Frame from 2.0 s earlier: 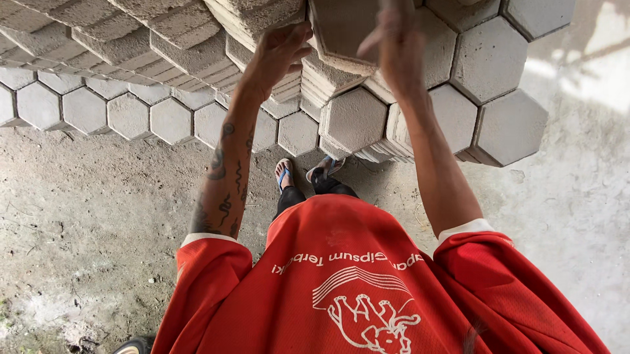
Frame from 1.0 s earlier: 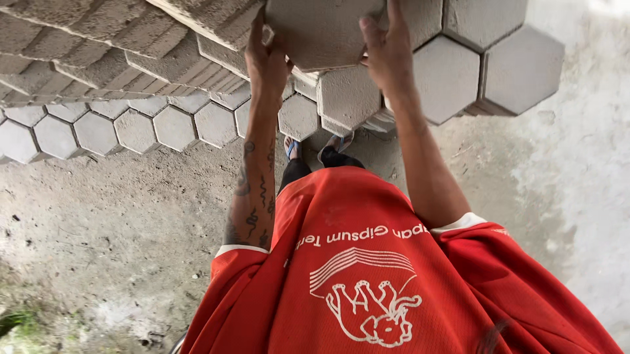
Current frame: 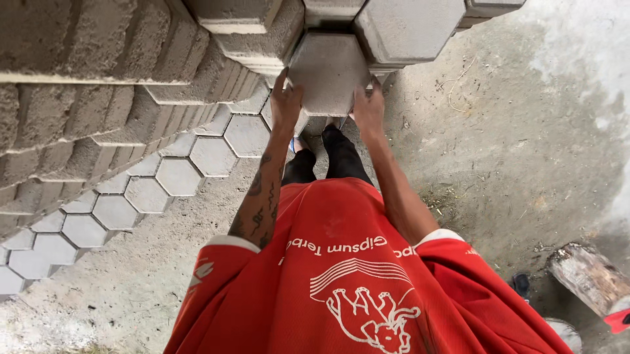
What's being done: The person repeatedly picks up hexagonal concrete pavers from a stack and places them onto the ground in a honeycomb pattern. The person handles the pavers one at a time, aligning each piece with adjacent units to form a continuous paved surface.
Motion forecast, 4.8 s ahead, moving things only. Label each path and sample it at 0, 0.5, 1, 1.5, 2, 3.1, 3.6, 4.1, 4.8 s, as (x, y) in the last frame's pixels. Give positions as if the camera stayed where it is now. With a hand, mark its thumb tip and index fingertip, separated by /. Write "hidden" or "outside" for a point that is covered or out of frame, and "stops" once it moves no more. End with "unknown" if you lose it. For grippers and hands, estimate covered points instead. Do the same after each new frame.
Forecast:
hexagonal concrete paver: (328, 75) (327, 54) (328, 57) (318, 64) (318, 64) (318, 64) (318, 64) (318, 64) hidden
hexagonal concrete paver: hidden hidden hidden outside outside outside (359, 101) (335, 89) (336, 51)
left hand: (301, 91)/(285, 69) (292, 75)/(292, 71) (292, 72)/(291, 68) (265, 86)/(268, 76) (214, 47)/(226, 64) (240, 56)/(230, 58) (311, 125)/(309, 99) (313, 89)/(293, 79) (303, 69)/(304, 85)
right hand: (359, 87)/(372, 77) (361, 68)/(353, 80) (366, 71)/(356, 82) (349, 82)/(361, 69) outside outside (424, 121)/(411, 99) (392, 86)/(383, 87) (374, 61)/(371, 79)

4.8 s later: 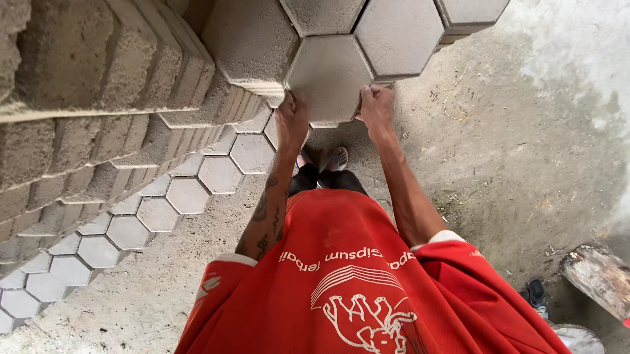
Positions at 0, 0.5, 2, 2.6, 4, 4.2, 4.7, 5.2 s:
hexagonal concrete paver: (329, 79) (328, 77) (320, 94) stops
hexagonal concrete paver: hidden hidden hidden outside outside (183, 228) (268, 167) (269, 127)
left hand: (299, 97)/(301, 111) (299, 101)/(290, 90) outside outside outside (143, 248)/(122, 223) (253, 170)/(245, 161) (257, 133)/(248, 123)

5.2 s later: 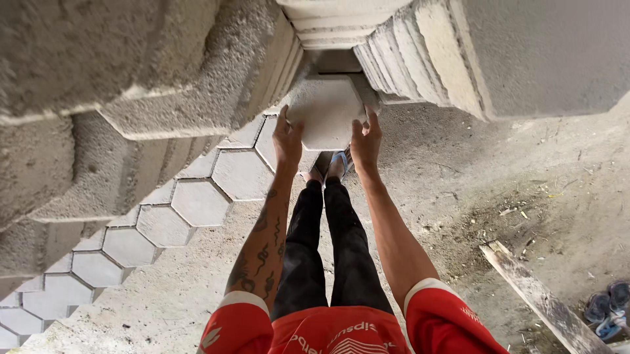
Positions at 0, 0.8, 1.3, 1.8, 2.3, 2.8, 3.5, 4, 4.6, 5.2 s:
hexagonal concrete paver: (326, 113) (329, 94) (331, 92) (325, 84) stops
dark hexagonal concrete paver: hidden hidden hidden hidden hidden hidden hidden hidden (314, 306) (329, 127)
left hand: (303, 124)/(287, 105) (296, 108)/(304, 115) (305, 117)/(307, 117) (303, 124)/(306, 124) (218, 309)/(238, 256) unknown
right hand: (357, 125)/(366, 106) (363, 106)/(353, 105) (356, 112)/(356, 115) (356, 117)/(355, 117) (361, 294)/(346, 230) unknown

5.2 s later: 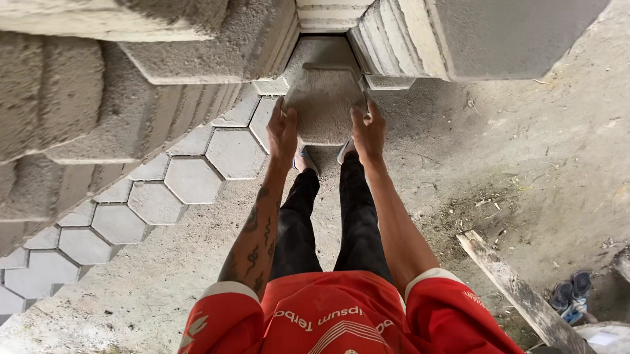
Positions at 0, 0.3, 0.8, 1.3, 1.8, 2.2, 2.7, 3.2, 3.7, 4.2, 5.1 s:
dark hexagonal concrete paver: (325, 106) (324, 98) (328, 76) (320, 83) stops
hexagonal concrete paver: hidden hidden hidden hidden hidden hidden hidden hidden (268, 292) (349, 204) (327, 100)
left hand: (291, 112)/(282, 100) (293, 118)/(301, 120) (292, 95)/(299, 107) (293, 113)/(292, 107) (155, 298)/(180, 227) unknown
right hand: (354, 106)/(365, 92) (349, 116)/(351, 111) (359, 91)/(359, 105) (353, 106)/(357, 104) (306, 199)/(313, 119) unknown

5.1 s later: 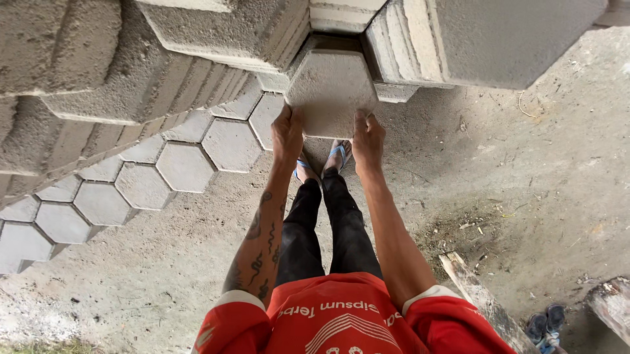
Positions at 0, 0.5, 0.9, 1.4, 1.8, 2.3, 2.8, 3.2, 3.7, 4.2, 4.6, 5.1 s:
hexagonal concrete paver: (332, 94) (333, 78) (328, 80) (328, 80) (328, 80) (328, 80) (328, 80) (328, 80) (328, 80) (328, 80) (328, 80) hidden
hexagonal concrete paver: hidden hidden hidden hidden hidden hidden hidden hidden outside (368, 210) (357, 134) (362, 71)
left hand: (296, 111)/(305, 118) (295, 85)/(305, 101) (297, 126)/(292, 116) (180, 219)/(201, 173) unknown
right hand: (360, 111)/(358, 108) (365, 98)/(354, 106) (364, 116)/(368, 113) (337, 210)/(341, 178) unknown

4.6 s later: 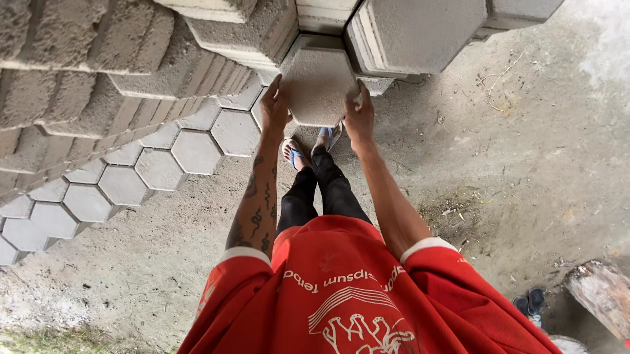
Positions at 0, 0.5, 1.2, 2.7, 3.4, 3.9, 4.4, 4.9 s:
hexagonal concrete paver: (319, 87) (316, 45) (298, 101) (298, 101) (298, 101) (298, 101) (298, 101) hidden
hexagonal concrete paver: hidden hidden hidden outside (255, 66) (343, 139) (320, 94) (317, 65)
left hand: (282, 85)/(278, 75) (280, 74)/(284, 85) (284, 126)/(279, 119) (144, 16)/(149, 15) (194, 106)/(179, 64) (296, 141)/(295, 118) (281, 101)/(275, 77) (282, 89)/(286, 94)
right hand: (347, 94)/(356, 81) (353, 74)/(341, 82) (345, 121)/(348, 119) outside (313, 55)/outside (385, 150)/(394, 134) (353, 97)/(367, 87) (350, 86)/(341, 88)

